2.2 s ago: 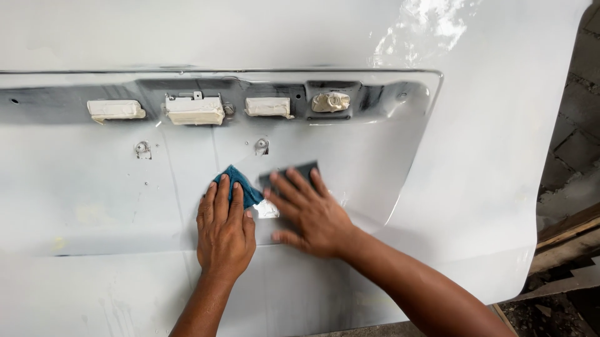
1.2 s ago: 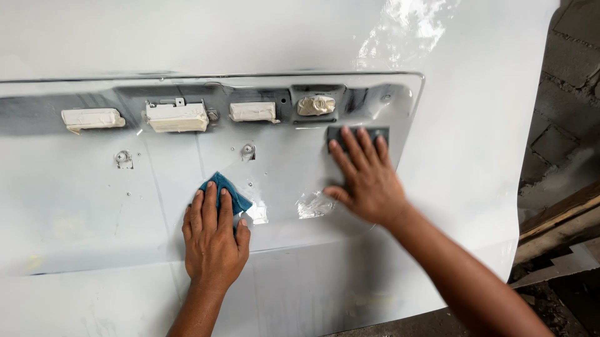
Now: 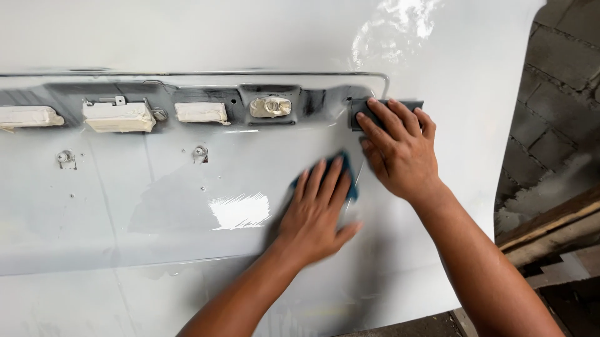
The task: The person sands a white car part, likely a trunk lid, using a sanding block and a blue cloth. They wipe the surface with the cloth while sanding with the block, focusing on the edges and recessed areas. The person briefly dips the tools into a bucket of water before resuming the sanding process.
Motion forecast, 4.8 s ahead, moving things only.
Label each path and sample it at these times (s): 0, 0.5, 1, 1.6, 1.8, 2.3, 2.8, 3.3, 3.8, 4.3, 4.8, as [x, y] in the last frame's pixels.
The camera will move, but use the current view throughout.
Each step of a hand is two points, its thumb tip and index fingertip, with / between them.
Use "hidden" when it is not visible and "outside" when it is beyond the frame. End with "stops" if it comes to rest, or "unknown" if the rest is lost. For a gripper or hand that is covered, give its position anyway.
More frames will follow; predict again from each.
blue cloth: [328, 178] [276, 151] [219, 228] [276, 242] [197, 245] [336, 236] outside outside outside outside outside
dark gray sanding block: [385, 114] [372, 140] [370, 141] [345, 216] [314, 235] [360, 261] outside outside outside hidden hidden
left hand: [361, 224]/[345, 174] [320, 167]/[281, 136] [252, 256]/[219, 221] [275, 263]/[275, 235] [212, 262]/[204, 239] [338, 258]/[347, 237] outside outside outside outside outside
right hand: [365, 141]/[362, 116] [356, 167]/[349, 141] [349, 172]/[348, 141] [336, 243]/[327, 215] [302, 259]/[297, 231] [351, 274]/[358, 251] outside outside outside outside outside

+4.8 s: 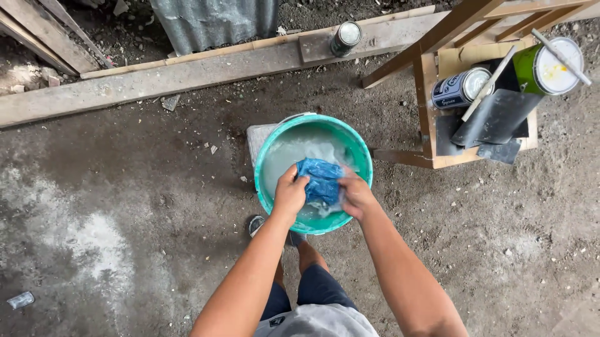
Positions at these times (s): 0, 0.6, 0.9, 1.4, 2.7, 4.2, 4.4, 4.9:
blue cloth: [319, 180] [316, 181] [314, 181] hidden outside hidden hidden outside
left hand: [308, 178]/[314, 167] [303, 180]/[298, 178] [305, 188]/[296, 172] [304, 189]/[294, 186] outside unknown
right hand: [335, 174]/[327, 165] [329, 180]/[332, 169] [328, 179]/[319, 175] [329, 183]/[337, 173] outside unknown

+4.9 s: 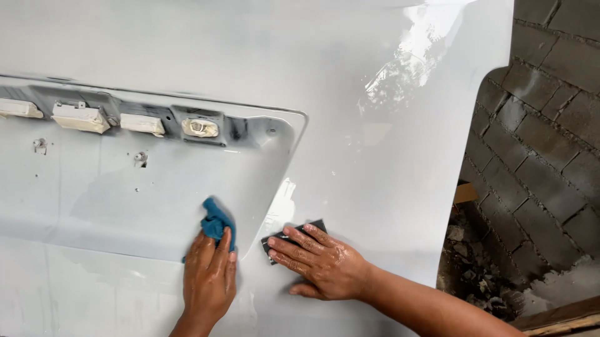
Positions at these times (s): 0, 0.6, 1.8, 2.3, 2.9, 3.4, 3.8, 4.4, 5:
blue cloth: [217, 226] [212, 220] [262, 164] [262, 165] [260, 163] [259, 161] [270, 147] [268, 142] [270, 142]
dark gray sanding block: [294, 241] [329, 97] [318, 165] [308, 168] [308, 245] [332, 242] [348, 223] [356, 228] [404, 166]
left hand: [231, 253]/[225, 228] [229, 255]/[224, 228] [274, 194]/[269, 168] [275, 195]/[268, 168] [273, 196]/[266, 170] [283, 192]/[264, 165] [303, 184]/[280, 151] [300, 177]/[278, 146] [302, 178]/[278, 148]
right hand: [296, 265]/[280, 230] [300, 155]/[312, 112] [301, 218]/[294, 169] [304, 191]/[291, 151] [317, 295]/[293, 261] [341, 281]/[317, 244] [346, 274]/[328, 234] [360, 268]/[344, 228] [398, 211]/[400, 163]

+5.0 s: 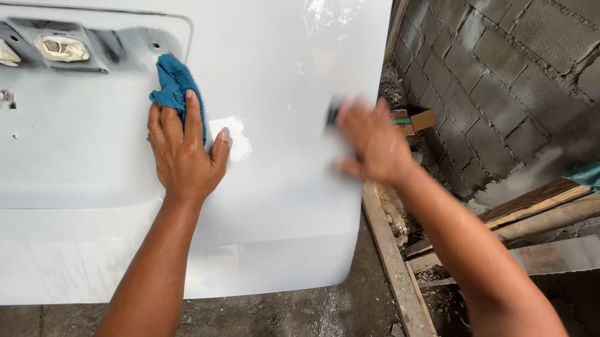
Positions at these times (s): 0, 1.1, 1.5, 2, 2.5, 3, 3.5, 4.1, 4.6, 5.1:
blue cloth: [177, 89] [174, 94] [186, 108] [157, 112] [131, 118] [127, 130] [122, 130] [118, 129] [118, 130] [130, 136]
dark gray sanding block: [342, 114] [306, 92] [269, 106] [244, 113] [195, 185] [181, 253] [174, 251] [206, 235] [229, 198] [229, 198]
left hand: [224, 131]/[189, 96] [221, 135]/[188, 101] [220, 152]/[203, 116] [187, 150]/[169, 117] [147, 156]/[143, 126] [146, 167]/[137, 136] [137, 169]/[133, 137] [146, 171]/[130, 136] [151, 169]/[128, 135] [172, 172]/[140, 143]
right hand: [335, 163]/[339, 110] [303, 143]/[308, 92] [276, 159]/[265, 109] [260, 163]/[242, 117] [218, 227]/[181, 194] [192, 288]/[160, 257] [176, 286]/[149, 254] [212, 275]/[194, 243] [233, 217]/[235, 185] [232, 220]/[229, 192]

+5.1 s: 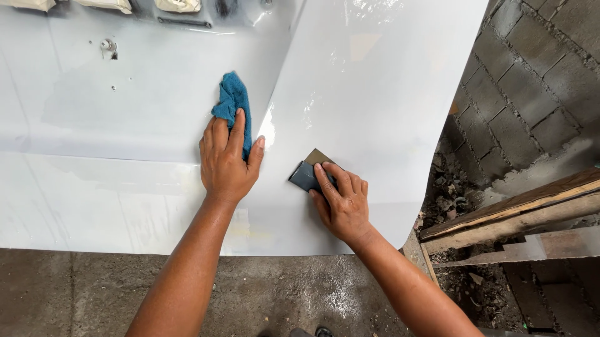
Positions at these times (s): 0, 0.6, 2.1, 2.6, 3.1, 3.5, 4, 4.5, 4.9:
blue cloth: [232, 105] [284, 156] [286, 220] [285, 212] [288, 214] [308, 210] [275, 123] [290, 118] [312, 120]
dark gray sanding block: [314, 172] [333, 178] [302, 195] [301, 201] [299, 200] [318, 193] [359, 185] [372, 168] [431, 147]
left hand: [264, 143]/[240, 112] [292, 168]/[290, 155] [300, 195]/[303, 196] [304, 200]/[304, 195] [302, 205]/[304, 205] [319, 219]/[318, 198] [285, 151]/[284, 122] [308, 142]/[302, 115] [331, 143]/[327, 117]
right hand: [313, 193]/[317, 165] [330, 183]/[339, 173] [316, 199]/[316, 194] [314, 201]/[314, 196] [305, 226]/[305, 197] [326, 217]/[322, 192] [356, 204]/[356, 194] [355, 202]/[372, 178] [394, 179]/[432, 153]

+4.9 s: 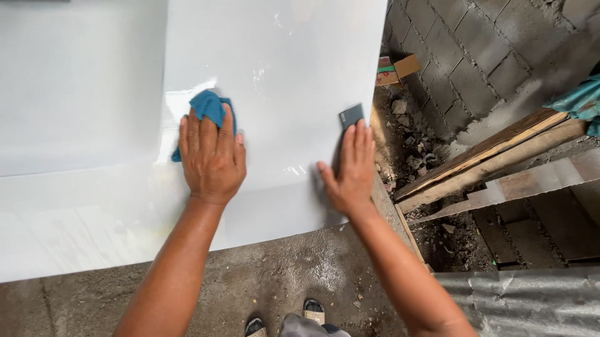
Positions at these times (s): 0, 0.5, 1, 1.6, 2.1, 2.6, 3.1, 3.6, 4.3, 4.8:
blue cloth: [208, 111] [223, 111] [222, 112] [221, 114] [220, 124] [243, 157] [104, 149] [108, 154] [91, 162] [89, 157]
dark gray sanding block: [352, 121] [345, 125] [347, 120] [341, 152] [279, 144] [307, 119] [192, 91] [163, 38] [172, 215] [171, 220]
left hand: [239, 134]/[226, 106] [250, 132]/[239, 105] [250, 134]/[238, 108] [251, 134]/[236, 109] [246, 156]/[247, 127] [251, 184]/[249, 174] [136, 166]/[116, 142] [134, 171]/[115, 148] [117, 178]/[100, 154] [116, 175]/[99, 152]
right hand: [321, 161]/[354, 127] [333, 175]/[352, 133] [341, 174]/[356, 127] [344, 199]/[353, 151] [301, 196]/[285, 152] [310, 166]/[311, 122] [211, 156]/[202, 96] [179, 116]/[171, 46] [197, 254]/[161, 225] [200, 248]/[169, 220]

